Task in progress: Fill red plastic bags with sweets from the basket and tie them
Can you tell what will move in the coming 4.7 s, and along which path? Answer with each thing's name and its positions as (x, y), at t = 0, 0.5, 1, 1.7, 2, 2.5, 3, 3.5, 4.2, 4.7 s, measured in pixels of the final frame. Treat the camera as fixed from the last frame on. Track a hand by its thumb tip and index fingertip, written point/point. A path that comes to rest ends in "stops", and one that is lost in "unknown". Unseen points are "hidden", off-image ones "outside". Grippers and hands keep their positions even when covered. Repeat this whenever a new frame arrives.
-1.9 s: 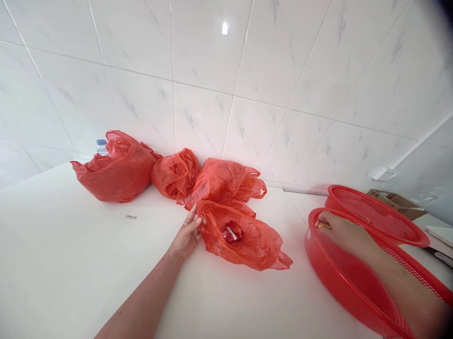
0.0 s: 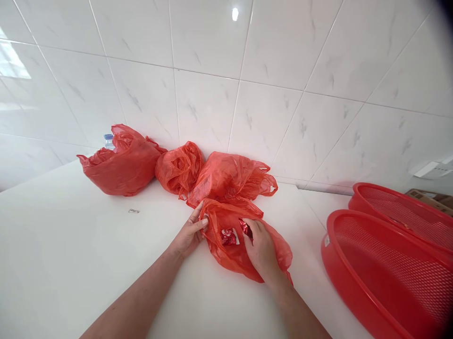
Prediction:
red plastic bag: (239, 245) (243, 242) (242, 244) (242, 245) (241, 245) (241, 246) (244, 241) (244, 246) (248, 249) (248, 237)
handful of red and gold wrapped sweets: (245, 228) hidden hidden (241, 235) (244, 247) (243, 244) (245, 244) (247, 244) (247, 244) hidden
left hand: (208, 221)/(204, 201) (208, 220)/(204, 201) (208, 220)/(204, 201) (207, 220)/(204, 201) (208, 221)/(204, 201) (208, 221)/(205, 201) (208, 221)/(206, 202) (203, 220)/(206, 202) (211, 237)/(203, 214) (210, 188)/(208, 188)
right hand: (249, 235)/(242, 221) (230, 246)/(224, 227) (248, 233)/(241, 220) (254, 236)/(246, 231) (256, 236)/(247, 222) (244, 235)/(244, 225) (234, 243)/(229, 228) (262, 241)/(257, 228) (284, 269)/(290, 265) (306, 196)/(306, 202)

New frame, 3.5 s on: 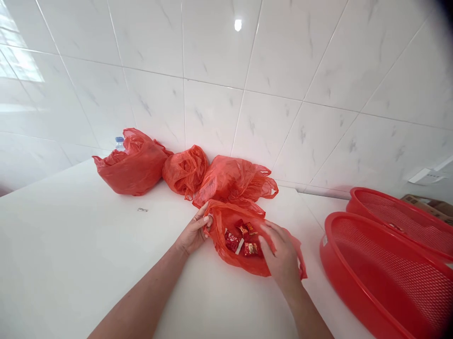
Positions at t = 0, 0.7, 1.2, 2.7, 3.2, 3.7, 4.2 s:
red plastic bag: (248, 243) (251, 246) (252, 233) (231, 243) (232, 247) stops
left hand: (209, 218)/(211, 202) (218, 233)/(209, 213) (218, 188)/(215, 189) (218, 212)/(218, 217) (234, 220)/(236, 222) (229, 219)/(231, 218) (227, 220)/(226, 225)
right hand: (264, 238)/(260, 226) (284, 265)/(289, 262) (304, 197)/(304, 203) (243, 220)/(239, 220) (229, 221)/(227, 221) (235, 217)/(233, 219) (233, 226)/(236, 220)

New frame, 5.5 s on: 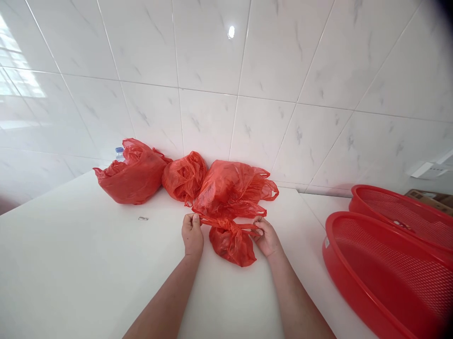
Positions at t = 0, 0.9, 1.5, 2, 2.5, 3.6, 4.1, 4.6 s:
red plastic bag: (232, 243) (169, 227) (121, 223) stops
red plastic bag: hidden hidden hidden (255, 203) (238, 224) (241, 250) (223, 248) (234, 235)
left hand: (196, 215)/(200, 220) (164, 220)/(158, 220) (177, 219)/(169, 207) (237, 224)/(235, 209) (229, 215)/(230, 203) (225, 243)/(231, 231) (213, 243)/(225, 234) (212, 242)/(226, 234)
right hand: (255, 223)/(256, 222) (245, 224)/(243, 228) (252, 210)/(255, 200) (268, 213)/(272, 208) (256, 243)/(254, 242) (266, 226)/(266, 221) (228, 253)/(233, 224) (254, 236)/(251, 236)

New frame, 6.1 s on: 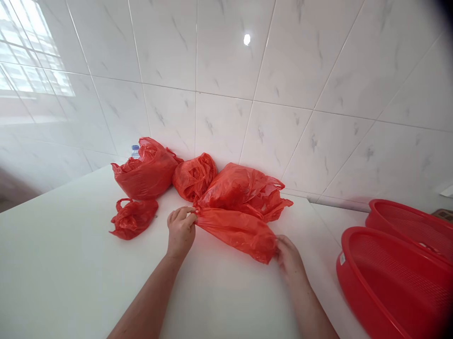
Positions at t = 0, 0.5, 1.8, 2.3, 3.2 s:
red plastic bag: (237, 232) (239, 254) (241, 264) (244, 261) (235, 253)
left hand: (190, 221)/(198, 225) (231, 250)/(235, 228) (243, 271)/(247, 251) (228, 259)/(229, 256) (213, 225)/(210, 231)
right hand: (272, 239)/(270, 242) (272, 244)/(266, 243) (252, 268)/(254, 253) (263, 243)/(264, 254) (274, 242)/(270, 230)

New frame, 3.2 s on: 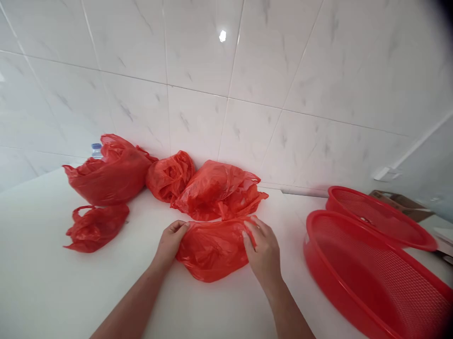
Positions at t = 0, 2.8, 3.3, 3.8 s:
red plastic bag: (214, 249) (227, 249) stops
red plastic mesh basket: (379, 275) (379, 275) (379, 275) (415, 248)
red plastic mesh basket: (380, 218) (321, 217) (377, 289) (377, 289)
right hand: (250, 233)/(247, 223) (303, 229)/(301, 228) unknown

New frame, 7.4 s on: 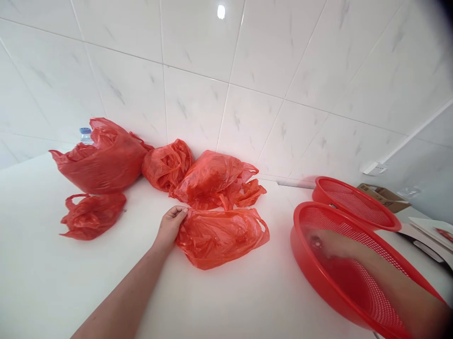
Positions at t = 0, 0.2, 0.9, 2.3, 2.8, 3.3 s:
handful of red and white wrapped sweets: hidden (322, 224) (221, 237) (220, 231) stops

